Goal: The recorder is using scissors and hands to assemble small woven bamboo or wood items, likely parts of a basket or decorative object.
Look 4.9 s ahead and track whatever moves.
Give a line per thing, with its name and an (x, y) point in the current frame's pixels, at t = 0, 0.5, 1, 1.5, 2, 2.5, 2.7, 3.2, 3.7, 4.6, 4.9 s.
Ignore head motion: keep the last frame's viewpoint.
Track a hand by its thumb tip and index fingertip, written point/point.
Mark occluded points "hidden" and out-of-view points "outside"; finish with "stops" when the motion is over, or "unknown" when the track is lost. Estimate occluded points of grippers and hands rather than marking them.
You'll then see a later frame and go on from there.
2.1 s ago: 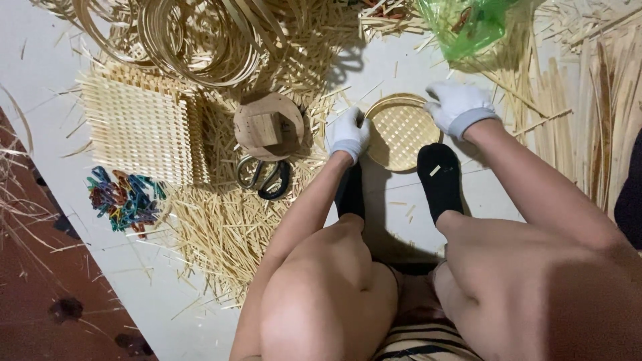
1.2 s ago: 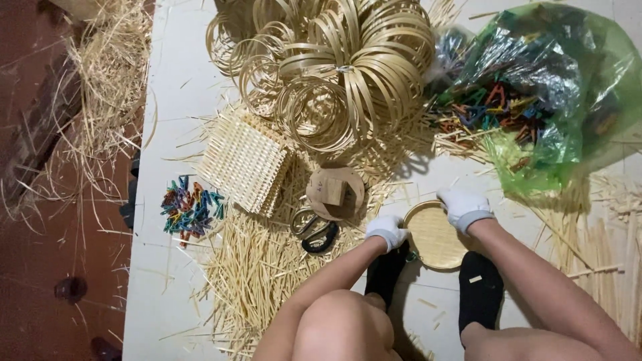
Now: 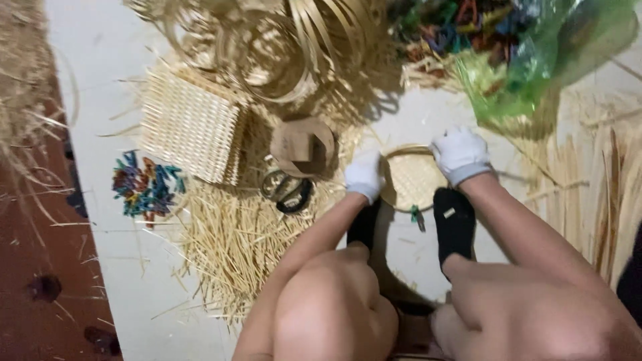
green plastic clip: (415, 214) (419, 211) (413, 211) (445, 180) hidden hidden hidden (445, 163) (438, 161) hidden hidden
left hand: (382, 167)/(381, 159) (381, 163)/(397, 141) (410, 142)/(415, 137) (383, 169)/(378, 155) (378, 171)/(392, 137) (393, 148)/(394, 145) (389, 154)/(393, 144) (396, 150)/(409, 142) (382, 163)/(384, 156) (398, 158)/(387, 157) (396, 157)/(387, 158)
right hand: (431, 150)/(435, 146) (431, 153)/(429, 147) (427, 150)/(429, 144) (426, 138)/(431, 137) (428, 153)/(425, 145) (424, 150)/(424, 145) (423, 149)/(423, 146) (438, 153)/(446, 145) (431, 164)/(445, 155) (415, 156)/(416, 151) (417, 156)/(422, 150)

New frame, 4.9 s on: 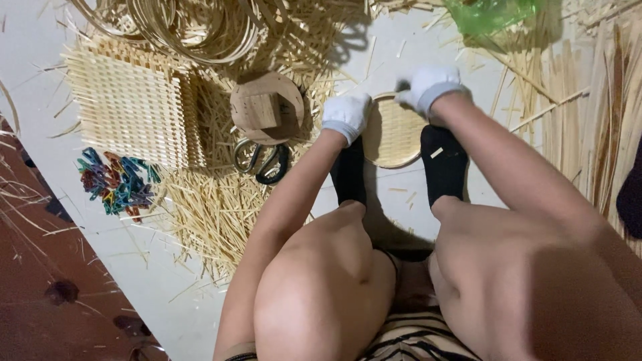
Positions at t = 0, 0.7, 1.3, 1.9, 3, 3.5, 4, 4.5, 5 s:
round woven bamboo tray: (391, 130) (389, 134) (392, 134) (454, 99) hidden hidden hidden hidden hidden
green plastic clip: hidden (402, 101) (386, 103) (496, 46) hidden hidden hidden hidden hidden
square woven bamboo mat: (126, 108) (126, 108) (126, 108) (126, 108) (126, 108) (126, 108) (133, 111) (86, 128) (379, 33)
left hand: (375, 104)/(365, 106) (372, 108)/(366, 108) (380, 102)/(383, 95) (357, 67)/(354, 51) (353, 94)/(351, 85) (194, 123)/(178, 116) (176, 128)/(136, 150) (110, 149)/(74, 158) (350, 148)/(332, 103)
right hand: (396, 98)/(402, 91) (402, 107)/(405, 94) (396, 99)/(395, 94) (492, 67)/(485, 57) unknown

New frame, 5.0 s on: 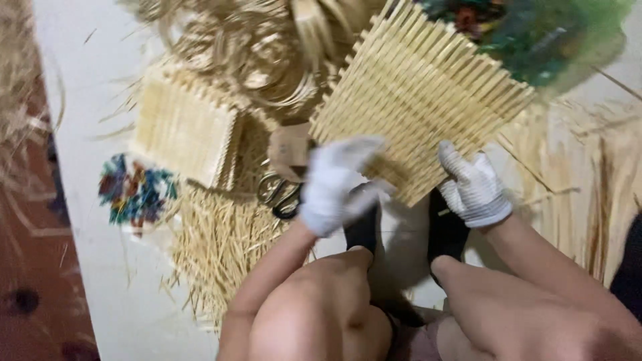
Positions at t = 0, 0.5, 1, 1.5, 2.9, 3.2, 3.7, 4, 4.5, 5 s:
square woven bamboo mat: (419, 100) (399, 161) (401, 167) (394, 163) (394, 173) (393, 173) (403, 167) (435, 158) stops
round wooden mold with block handle: (292, 150) (309, 135) (405, 172) (290, 136) (400, 167) (398, 167) (404, 164) (435, 164) (439, 159) (437, 159)
left hand: (377, 184)/(372, 144) (322, 148)/(306, 120) (398, 192)/(399, 149) (297, 147)/(269, 117) (393, 185)/(395, 148) (392, 187)/(392, 147) (386, 178)/(380, 139) (358, 172)/(356, 164) (338, 164)/(336, 163) (361, 176)/(361, 178)
right hand: (451, 165)/(441, 163) (430, 169)/(426, 166) (436, 173)/(436, 169) (436, 183)/(425, 171) (427, 176)/(426, 175) (427, 177)/(429, 174) (422, 161)/(412, 163) (466, 163)/(451, 159) (468, 160)/(461, 150) (468, 160)/(454, 156)

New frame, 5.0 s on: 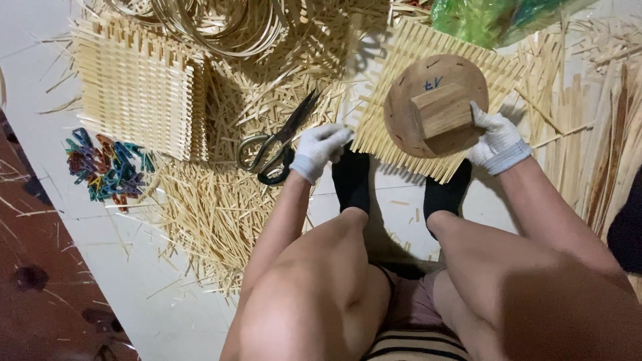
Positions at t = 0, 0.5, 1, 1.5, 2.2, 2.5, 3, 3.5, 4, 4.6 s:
square woven bamboo mat: (434, 101) (415, 132) (439, 102) (448, 105) (412, 132) (407, 139) (410, 136) (407, 138) (410, 130) (400, 115)
round wooden mold with block handle: (436, 106) (418, 137) (439, 107) (448, 109) (414, 136) (409, 145) (409, 140) (406, 142) (409, 133) hidden
thin bamboo strip: hidden (314, 48) (237, 83) (119, 156) hidden hidden hidden hidden hidden hidden
left hand: (350, 135)/(351, 136) (340, 97)/(339, 83) (283, 90)/(282, 91) (151, 175)/(147, 175) (275, 165)/(271, 154) (342, 91)/(348, 89) (341, 92)/(331, 89) (329, 93)/(321, 97) (276, 101)/(274, 100) (260, 178)/(238, 161)
right hand: (473, 106)/(457, 101) (450, 129)/(442, 119) (473, 107)/(463, 100) (484, 108)/(466, 97) (459, 130)/(448, 127) (438, 136)/(429, 122) (440, 130)/(429, 113) (436, 134)/(428, 127) (441, 127)/(431, 120) (413, 133)/(391, 126)

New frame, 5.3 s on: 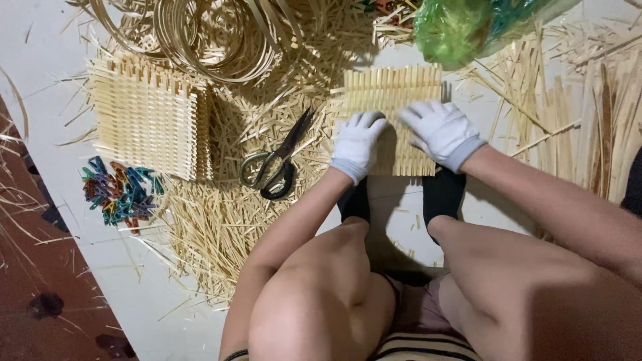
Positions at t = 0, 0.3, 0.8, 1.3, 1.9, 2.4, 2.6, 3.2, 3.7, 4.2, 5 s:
square woven bamboo mat: (389, 120) (393, 119) (392, 118) (397, 117) (389, 97) (390, 98) (389, 104) (390, 103) (386, 117) (389, 115) (395, 122)
left hand: (375, 141)/(386, 119) (382, 118)/(365, 80) (379, 110)/(370, 76) (379, 107)/(369, 75) (365, 146)/(382, 97) (365, 142)/(386, 103) (371, 148)/(385, 104) (396, 154)/(395, 114) (395, 161)/(395, 119) (391, 152)/(394, 114) (367, 129)/(349, 120)
right hand: (408, 146)/(395, 125) (408, 137)/(408, 65) (411, 137)/(401, 72) (413, 139)/(401, 76) (412, 143)/(403, 92) (412, 143)/(404, 94) (415, 145)/(403, 99) (397, 146)/(401, 109) (370, 97)/(369, 73) (401, 111)/(410, 88) (418, 130)/(434, 118)

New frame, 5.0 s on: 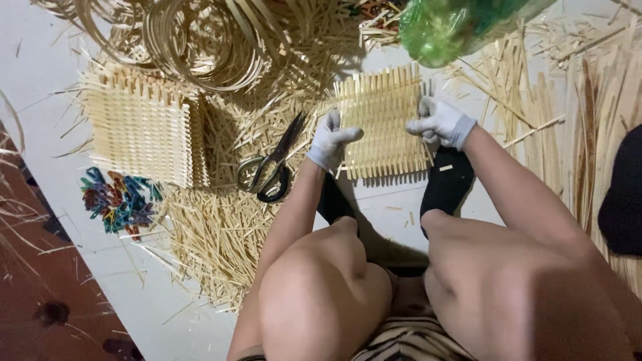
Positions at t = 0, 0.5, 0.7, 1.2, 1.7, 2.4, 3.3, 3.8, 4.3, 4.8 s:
square woven bamboo mat: (382, 123) (378, 113) stops
bamboo hoop: hidden hidden hidden (207, 38) (210, 41) (322, 81) (375, 107) (376, 117) (376, 114) (375, 105)
left hand: (356, 132)/(339, 125) (340, 105)/(331, 98) (272, 85)/(257, 60) (229, 78)/(229, 71) (226, 76)/(231, 73) (259, 121)/(265, 120) (324, 114)/(317, 79) (339, 119)/(335, 99) (340, 117)/(335, 105) (336, 105)/(337, 90)
right hand: (406, 131)/(420, 119) (395, 129)/(379, 115) (385, 134)/(382, 116) (382, 135)/(378, 117) (383, 135)/(378, 117) (388, 86)/(387, 72) (436, 68)/(412, 72) (412, 97)/(415, 87) (408, 98)/(411, 87) (407, 93)/(410, 76)

